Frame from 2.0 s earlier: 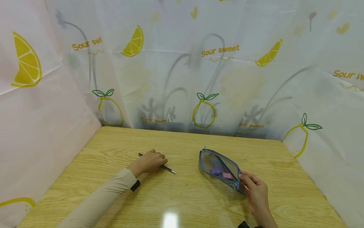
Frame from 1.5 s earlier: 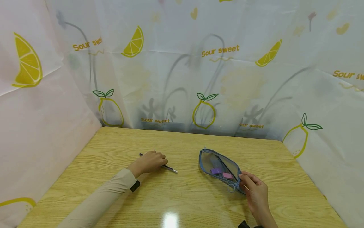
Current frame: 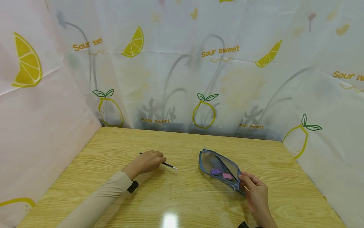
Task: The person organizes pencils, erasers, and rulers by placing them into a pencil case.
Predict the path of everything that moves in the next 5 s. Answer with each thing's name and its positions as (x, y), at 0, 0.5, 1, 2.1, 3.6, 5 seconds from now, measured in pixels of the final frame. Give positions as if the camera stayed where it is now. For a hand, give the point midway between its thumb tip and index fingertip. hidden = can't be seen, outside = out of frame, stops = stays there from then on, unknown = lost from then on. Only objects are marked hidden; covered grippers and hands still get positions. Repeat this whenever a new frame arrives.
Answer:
black pencil with white eraser tip: (158, 161) (160, 160) (161, 158) (161, 158) (174, 158) (190, 164)
left hand: (158, 163) (158, 162) (161, 160) (162, 160) (175, 162) (187, 166)

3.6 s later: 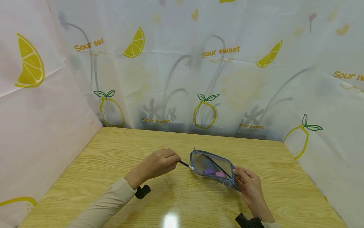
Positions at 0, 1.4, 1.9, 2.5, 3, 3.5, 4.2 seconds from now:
black pencil with white eraser tip: (174, 158) (190, 164) (195, 167) (201, 172) (203, 172) (206, 171) (212, 170)
left hand: (175, 162) (188, 165) (193, 169) (199, 174) (201, 175) (204, 174) (209, 173)

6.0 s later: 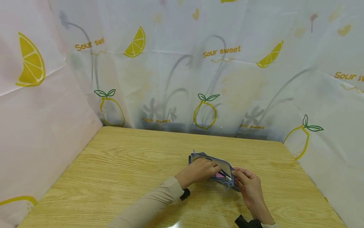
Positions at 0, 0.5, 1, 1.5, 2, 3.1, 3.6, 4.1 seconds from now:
left hand: (213, 171) (214, 171) (215, 171) (214, 173) (213, 171) (178, 170) (165, 169) unknown

